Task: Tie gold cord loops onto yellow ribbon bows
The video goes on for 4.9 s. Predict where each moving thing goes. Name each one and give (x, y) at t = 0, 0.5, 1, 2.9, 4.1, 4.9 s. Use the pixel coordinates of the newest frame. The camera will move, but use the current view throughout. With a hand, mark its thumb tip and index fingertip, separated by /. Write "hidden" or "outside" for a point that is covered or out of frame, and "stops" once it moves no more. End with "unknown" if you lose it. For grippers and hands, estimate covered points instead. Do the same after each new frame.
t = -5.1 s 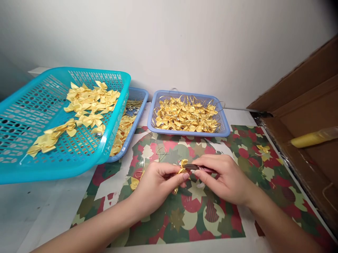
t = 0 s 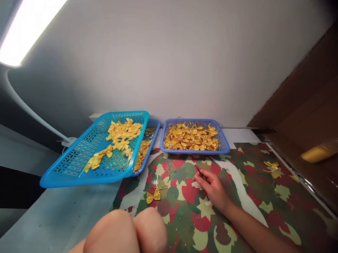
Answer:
yellow ribbon bow: (154, 196) (154, 196) hidden (182, 198) (191, 221) (191, 221)
pink thread snips: (201, 173) (201, 174) (200, 174) (196, 168) stops
thin gold cord: (171, 171) (171, 171) (171, 171) (171, 171) (198, 178) (193, 185)
right hand: (195, 174)/(197, 183) (194, 174)/(196, 182) (195, 174)/(195, 175) unknown

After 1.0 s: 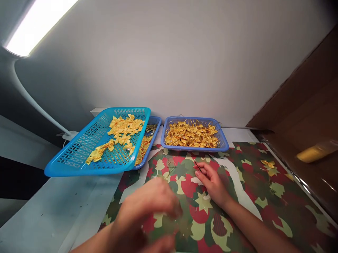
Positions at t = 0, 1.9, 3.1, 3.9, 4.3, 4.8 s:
yellow ribbon bow: hidden (181, 192) (190, 214) stops
thin gold cord: (171, 167) (171, 167) (198, 174) (193, 180) (188, 168) (188, 175)

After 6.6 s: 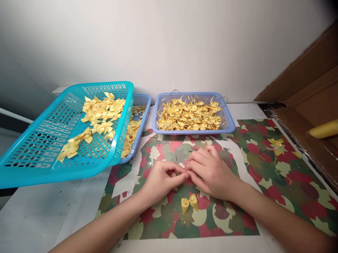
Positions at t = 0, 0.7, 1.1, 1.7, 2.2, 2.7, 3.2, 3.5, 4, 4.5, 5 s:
thin gold cord: (187, 172) (186, 170) (186, 165) (183, 169) (183, 171) (182, 174) (182, 177) (182, 177) (181, 177) (180, 173) (180, 173)
left hand: (190, 175)/(189, 178) (188, 171)/(184, 175) (186, 166)/(182, 172) (180, 170)/(179, 178) (180, 171)/(177, 181) (178, 172)/(174, 181) (181, 176)/(174, 185) (179, 177)/(173, 184) (178, 176)/(174, 181) stops
right hand: (190, 169)/(191, 173) (187, 168)/(193, 173) (186, 168)/(187, 165) (190, 168)/(190, 174) (190, 171)/(189, 173) (190, 172)/(190, 179) (190, 172)/(190, 179) (188, 172)/(190, 180) (187, 173)/(188, 179) (186, 173)/(186, 177) (182, 173)/(183, 175)

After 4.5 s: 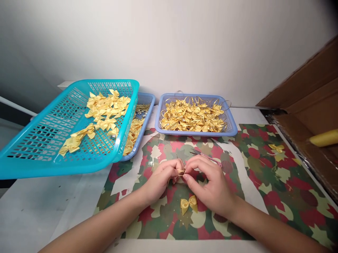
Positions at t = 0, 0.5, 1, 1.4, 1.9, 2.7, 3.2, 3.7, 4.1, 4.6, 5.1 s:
thin gold cord: (182, 173) (182, 173) (181, 175) (181, 175) (182, 175) (180, 166) (183, 172) (182, 166) (182, 164) (184, 154) (185, 169)
left hand: (179, 174)/(175, 178) (179, 176)/(176, 179) (179, 176)/(175, 180) (179, 177)/(174, 180) (181, 172)/(174, 178) (178, 159)/(169, 172) (182, 160)/(171, 173) (176, 153)/(168, 166) (173, 151)/(165, 165) (174, 154)/(174, 158) (184, 169)/(184, 175)
right hand: (187, 174)/(188, 178) (184, 173)/(185, 175) (184, 174)/(186, 177) (183, 176)/(186, 177) (184, 174)/(188, 178) (186, 181)/(185, 172) (185, 173)/(188, 181) (193, 168)/(193, 175) (196, 168)/(197, 175) (192, 164)/(191, 169) (192, 168)/(192, 175)

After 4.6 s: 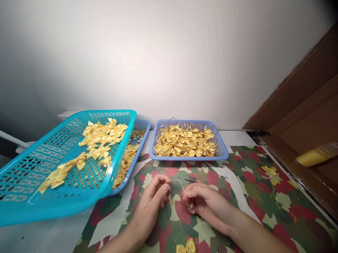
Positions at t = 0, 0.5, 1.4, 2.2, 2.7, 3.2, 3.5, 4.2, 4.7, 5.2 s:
pink thread snips: (194, 181) (194, 181) (194, 181) (194, 181) (194, 181) (194, 181) (194, 181) (194, 181) (201, 184) (188, 193)
thin gold cord: (179, 183) (181, 202) (179, 198) (180, 198) (181, 198) (183, 202) (183, 203) (185, 204) (183, 202) (177, 204)
left hand: (168, 183)/(169, 188) (179, 202)/(180, 210) (179, 196)/(175, 218) (179, 198)/(173, 220) (180, 199)/(172, 219) (179, 200)/(168, 219) (181, 202)/(170, 220) (181, 204)/(170, 222) (179, 202)/(173, 221) (176, 193)/(173, 213)
right hand: (188, 195)/(187, 202) (188, 199)/(189, 210) (187, 200)/(182, 205) (188, 199)/(186, 206) (188, 201)/(186, 207) (190, 198)/(190, 202) (189, 202)/(192, 212) (191, 202)/(189, 204) (197, 189)/(202, 182) (190, 194)/(192, 198)

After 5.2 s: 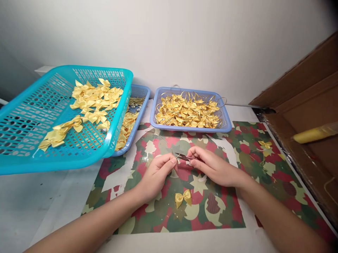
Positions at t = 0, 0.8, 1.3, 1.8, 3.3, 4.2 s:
pink thread snips: (187, 158) (189, 157) (194, 149) (206, 163) stops
thin gold cord: (177, 166) (178, 167) hidden hidden (221, 225) (213, 220)
teal plastic basket: (66, 119) (66, 119) (66, 119) (66, 119) (71, 113) (90, 74)
left hand: (176, 157)/(172, 172) (179, 159)/(173, 174) (174, 155)/(170, 167) outside (160, 101)/(156, 93) (45, 84)/(54, 90)
right hand: (190, 159)/(190, 163) (191, 156)/(193, 162) (193, 149)/(195, 149) (183, 215)/(185, 237) (247, 193)/(227, 179) (237, 185)/(228, 179)

